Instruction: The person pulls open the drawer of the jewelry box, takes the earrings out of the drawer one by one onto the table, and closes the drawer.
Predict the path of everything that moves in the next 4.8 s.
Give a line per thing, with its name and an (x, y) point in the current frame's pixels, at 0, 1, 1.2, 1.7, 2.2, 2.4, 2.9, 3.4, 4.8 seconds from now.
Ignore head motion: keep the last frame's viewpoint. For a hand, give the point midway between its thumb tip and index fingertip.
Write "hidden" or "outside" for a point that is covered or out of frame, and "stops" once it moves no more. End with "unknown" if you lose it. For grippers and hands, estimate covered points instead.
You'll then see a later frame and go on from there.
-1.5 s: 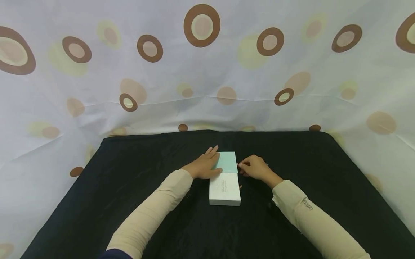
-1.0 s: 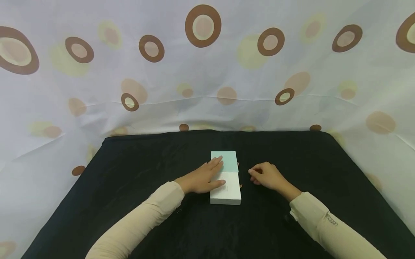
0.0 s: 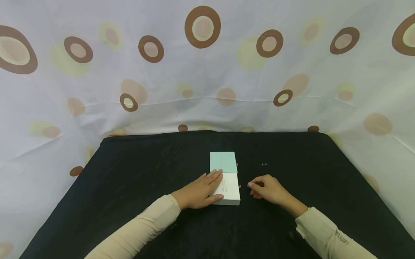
right hand: (251, 184) (242, 187) (242, 188) stops

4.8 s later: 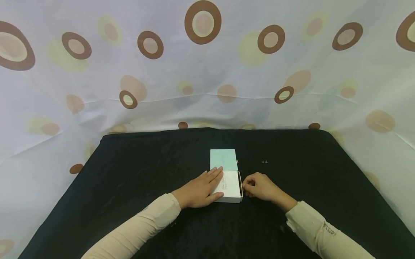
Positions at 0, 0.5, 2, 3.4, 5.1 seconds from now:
tan jewelry box drawer with black lining: (240, 186) (240, 186) (241, 186) (244, 187) (248, 187)
right hand: (246, 186) (246, 186) (249, 186) (252, 186) (260, 187)

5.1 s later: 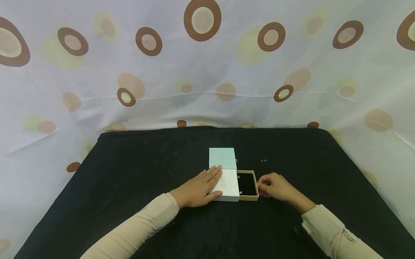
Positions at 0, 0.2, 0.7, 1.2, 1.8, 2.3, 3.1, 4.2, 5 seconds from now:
right hand: (259, 185) (260, 186) (262, 186) (263, 186) (264, 186) (264, 186) (267, 175) (250, 176) (248, 176)

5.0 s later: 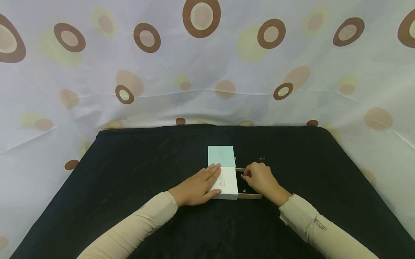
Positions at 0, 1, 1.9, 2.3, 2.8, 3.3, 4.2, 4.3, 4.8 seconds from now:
small silver earring: (243, 176) (243, 175) (242, 175) (242, 174) (243, 173) (243, 173) (257, 171) (260, 171) (267, 176)
right hand: (247, 174) (247, 174) (247, 173) (247, 173) (248, 173) (247, 173) (261, 171) (264, 171) (271, 176)

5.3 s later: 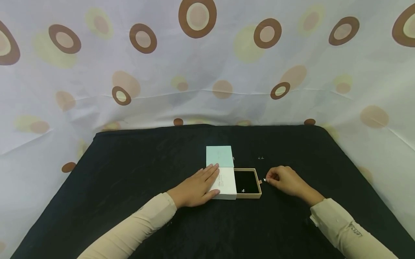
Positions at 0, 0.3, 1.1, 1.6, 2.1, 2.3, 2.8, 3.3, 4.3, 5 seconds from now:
right hand: (269, 178) (269, 180) (269, 180) (269, 181) (271, 179) (270, 178) (258, 180) (248, 185) stops

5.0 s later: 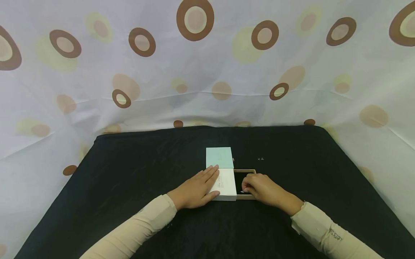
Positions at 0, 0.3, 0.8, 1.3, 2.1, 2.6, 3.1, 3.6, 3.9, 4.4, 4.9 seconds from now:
small silver earring: (243, 191) (243, 191) (242, 192) (243, 191) (242, 190) (242, 190) (244, 185) (255, 179) (262, 176) (268, 177) (269, 178)
right hand: (247, 188) (247, 189) (247, 188) (247, 188) (246, 187) (246, 186) (250, 183) (260, 178) (266, 175) (272, 175) (273, 176)

